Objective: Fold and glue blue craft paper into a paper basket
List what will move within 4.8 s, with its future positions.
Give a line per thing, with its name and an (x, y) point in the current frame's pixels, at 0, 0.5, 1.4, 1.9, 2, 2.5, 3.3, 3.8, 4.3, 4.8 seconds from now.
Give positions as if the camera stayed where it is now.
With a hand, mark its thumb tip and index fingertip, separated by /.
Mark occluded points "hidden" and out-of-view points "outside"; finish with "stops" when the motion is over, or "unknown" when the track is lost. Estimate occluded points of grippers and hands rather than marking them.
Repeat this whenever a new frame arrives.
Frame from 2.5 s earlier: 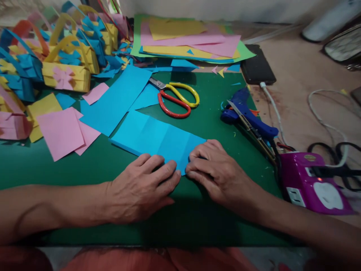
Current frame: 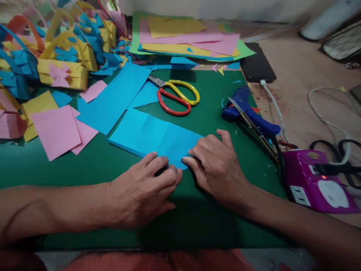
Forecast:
left hand: (172, 197)/(182, 173) (174, 202)/(181, 174) (170, 200)/(172, 181) (173, 201)/(182, 172) (175, 204)/(181, 172) (178, 213)/(182, 173) (178, 214)/(181, 176) (174, 211)/(182, 174) (174, 211)/(183, 176) (183, 151)/(187, 154)
right hand: (186, 155)/(191, 161) (184, 154)/(191, 159) (189, 150)/(194, 157) (189, 149)/(195, 158) (189, 150)/(194, 157) (189, 150)/(192, 156) (190, 148)/(193, 154) (205, 170)/(190, 159) (221, 167)/(204, 154) (212, 161)/(212, 166)

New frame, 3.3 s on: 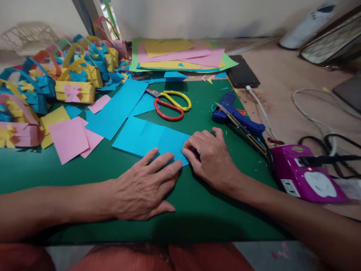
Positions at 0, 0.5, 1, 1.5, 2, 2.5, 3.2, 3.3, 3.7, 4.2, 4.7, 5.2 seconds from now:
left hand: (175, 209)/(177, 174) (172, 205)/(179, 172) (172, 206)/(179, 174) (177, 150)/(182, 154) (176, 150)/(180, 156) (175, 150)/(178, 156) (175, 150)/(179, 157) (175, 151)/(181, 157) (175, 151)/(179, 157) (175, 172)/(180, 167) (177, 195)/(183, 169) (175, 195)/(182, 171)
right hand: (184, 148)/(188, 153) (196, 166)/(184, 158) (212, 163)/(198, 154) (202, 158)/(204, 163) (182, 174)/(182, 178) (189, 162)/(192, 168) (171, 186)/(173, 183) (174, 190)/(173, 186) (183, 168)/(184, 170) (191, 172)/(186, 171) (182, 173)/(188, 172) (201, 159)/(203, 162)

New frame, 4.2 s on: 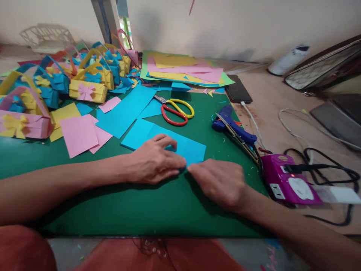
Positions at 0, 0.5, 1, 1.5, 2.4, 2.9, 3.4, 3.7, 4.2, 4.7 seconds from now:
left hand: (180, 172)/(183, 168) (180, 193)/(186, 170) (179, 193)/(185, 171) (178, 194)/(185, 171) (180, 197)/(180, 169) (179, 195)/(183, 171) (179, 198)/(183, 172) (178, 196)/(183, 172) (178, 195)/(184, 172) (181, 193)/(192, 166)
right hand: (195, 172)/(189, 171) (186, 173)/(190, 173) (202, 162)/(204, 165) (195, 168)/(195, 170) (183, 165)/(189, 168) (190, 165)/(195, 170) (197, 161)/(204, 171) (207, 164)/(208, 173) (201, 158)/(201, 165) (199, 166)/(197, 162)

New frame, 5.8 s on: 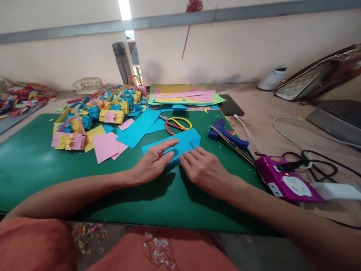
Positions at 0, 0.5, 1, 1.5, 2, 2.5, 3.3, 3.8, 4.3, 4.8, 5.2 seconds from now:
left hand: (175, 153)/(180, 142) (154, 169)/(158, 165) (154, 173)/(152, 173) (175, 185)/(172, 179) (175, 176)/(173, 170) (173, 179)/(175, 165) (170, 179)/(173, 177) (167, 176)/(171, 176) (168, 167)/(165, 171) stops
right hand: (185, 162)/(185, 162) (179, 166)/(175, 164) (179, 163)/(177, 160) (183, 176)/(181, 178) (181, 169)/(183, 169) (181, 165)/(183, 165) (185, 175)/(178, 177) (184, 176)/(172, 172) (184, 171)/(174, 170) (194, 181)/(178, 173) (193, 179)/(178, 172)

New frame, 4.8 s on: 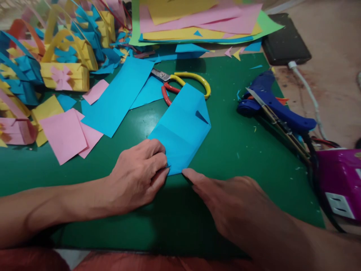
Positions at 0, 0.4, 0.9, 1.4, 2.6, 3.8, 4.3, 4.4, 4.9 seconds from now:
folded blue craft paper: (176, 135) (176, 135) (176, 134) (176, 135) (176, 135) (174, 135) (172, 137) (172, 137) (168, 139)
left hand: (167, 164)/(161, 171) (168, 163)/(161, 171) (168, 165)/(162, 171) (165, 164)/(159, 171) (162, 159)/(156, 165) (165, 194)/(176, 175) (170, 220)/(178, 174) (162, 215)/(172, 177) (130, 202)/(139, 185)
right hand: (208, 189)/(182, 172) (209, 195)/(182, 175) (209, 192)/(180, 173) (213, 193)/(181, 174) (207, 188)/(181, 174) (198, 189)/(181, 172) (194, 188)/(184, 171) (194, 187)/(183, 170) (191, 190)/(184, 172)

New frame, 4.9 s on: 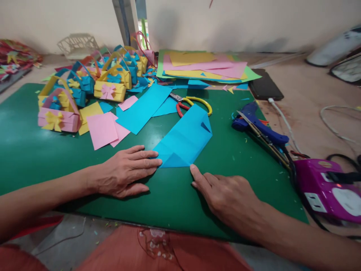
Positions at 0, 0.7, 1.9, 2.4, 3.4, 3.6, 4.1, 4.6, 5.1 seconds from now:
left hand: (148, 185)/(155, 173) (168, 184)/(179, 169) (158, 156)/(173, 152) (165, 176)/(171, 170) (165, 176)/(171, 170) (165, 176)/(171, 169) stops
right hand: (198, 180)/(191, 169) (193, 166)/(199, 171) (160, 173)/(166, 179) (188, 162)/(195, 168) (191, 172)/(195, 172) (190, 172)/(193, 169) (186, 169)/(189, 166) (180, 166)/(184, 166) (193, 169)/(195, 169)

